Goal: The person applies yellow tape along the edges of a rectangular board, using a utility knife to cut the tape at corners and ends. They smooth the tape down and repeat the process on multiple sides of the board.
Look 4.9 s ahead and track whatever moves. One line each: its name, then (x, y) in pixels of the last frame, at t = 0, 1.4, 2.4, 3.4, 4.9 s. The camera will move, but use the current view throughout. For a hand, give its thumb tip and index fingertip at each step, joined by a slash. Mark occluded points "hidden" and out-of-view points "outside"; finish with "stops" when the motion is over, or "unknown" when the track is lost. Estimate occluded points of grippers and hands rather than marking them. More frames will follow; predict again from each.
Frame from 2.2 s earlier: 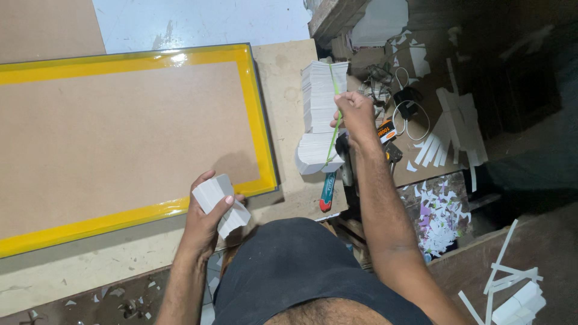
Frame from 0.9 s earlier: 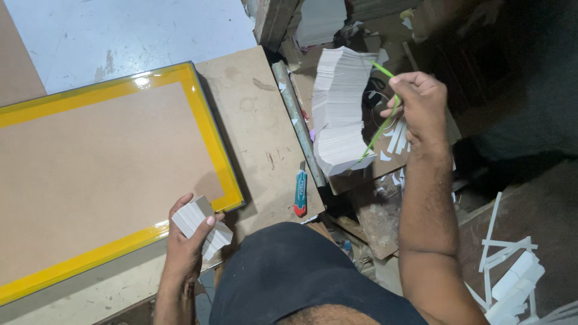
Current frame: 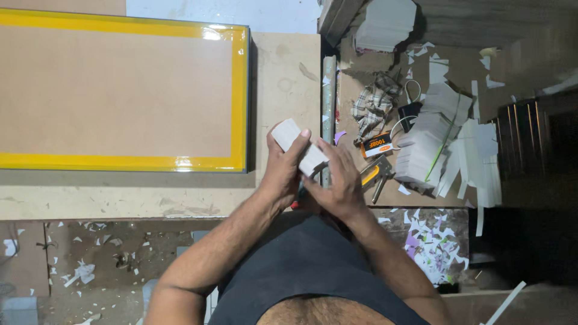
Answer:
small stack of white cards: (300, 147) (130, 164) (147, 155) (313, 107) (320, 102)
framed board with yellow taped edges: (113, 92) (113, 92) (113, 92) (51, 78) (15, 174)
white corner card with yellow stripe: hidden (72, 162) hidden (307, 107) (303, 100)
left hand: (302, 133)/(289, 122) (147, 155)/(166, 117) (180, 157)/(182, 116) (93, 153)/(103, 133) outside
right hand: (309, 181)/(329, 140) (195, 187)/(214, 151) (161, 195)/(203, 149) (300, 120)/(321, 114) (184, 184)/(178, 166)

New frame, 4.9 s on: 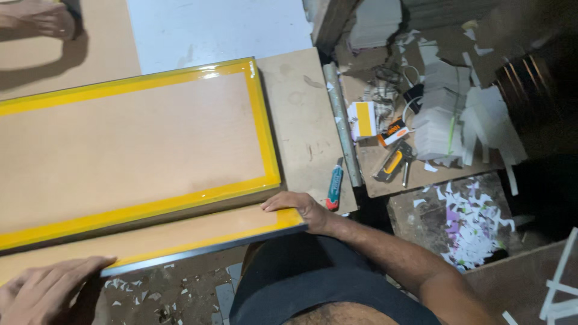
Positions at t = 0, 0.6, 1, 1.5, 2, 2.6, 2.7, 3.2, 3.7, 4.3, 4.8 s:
framed board with yellow taped edges: (144, 246) (189, 213) (208, 210) (201, 238) (216, 236) (229, 224) (229, 222) (250, 203) (261, 193) (266, 188) (215, 208)
white corner card with yellow stripe: (364, 119) (364, 119) (365, 121) (375, 136) (376, 186) (379, 173) (378, 177) (377, 171) (356, 181) (348, 192) (343, 198)
teal and red utility knife: (335, 186) (335, 186) (335, 186) (335, 186) (335, 186) (335, 186) (335, 186) (335, 186) (329, 141) (322, 133) (322, 133)
metal staple gun with yellow grip: (394, 162) (394, 162) (394, 162) (394, 162) (394, 162) (394, 162) (394, 162) (394, 162) (394, 162) (394, 171) (350, 154)
left hand: (104, 267)/(102, 250) (257, 234)/(256, 213) (273, 218)/(273, 197) (291, 202)/(285, 190) (302, 194)/(292, 170) (304, 190)/(300, 178) (305, 195)/(299, 183) (309, 208)/(308, 190) (298, 218)/(299, 199) (297, 229)/(299, 212) (315, 254)/(312, 234)
right hand: (279, 222)/(268, 207) (356, 152)/(362, 145) (354, 146)/(358, 138) (363, 141)/(359, 139) (314, 191)/(323, 182) (315, 191)/(322, 177) (315, 196)/(317, 180) (295, 183)/(297, 177) (332, 153)/(333, 145) (386, 167)/(394, 166) (353, 171)/(352, 164)

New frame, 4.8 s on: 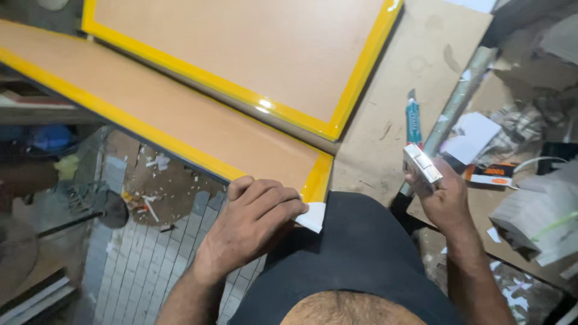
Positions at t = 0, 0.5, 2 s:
framed board with yellow taped edges: (163, 117) (163, 126) (248, 143)
white corner card with yellow stripe: (312, 217) (304, 221) (337, 216)
metal staple gun with yellow grip: (422, 166) (328, 197) (444, 154)
left hand: (291, 222)/(301, 206) (292, 222)/(296, 211) (319, 220)/(328, 206)
right hand: (409, 182)/(416, 175) (351, 216)/(342, 191) (508, 166)/(518, 155)

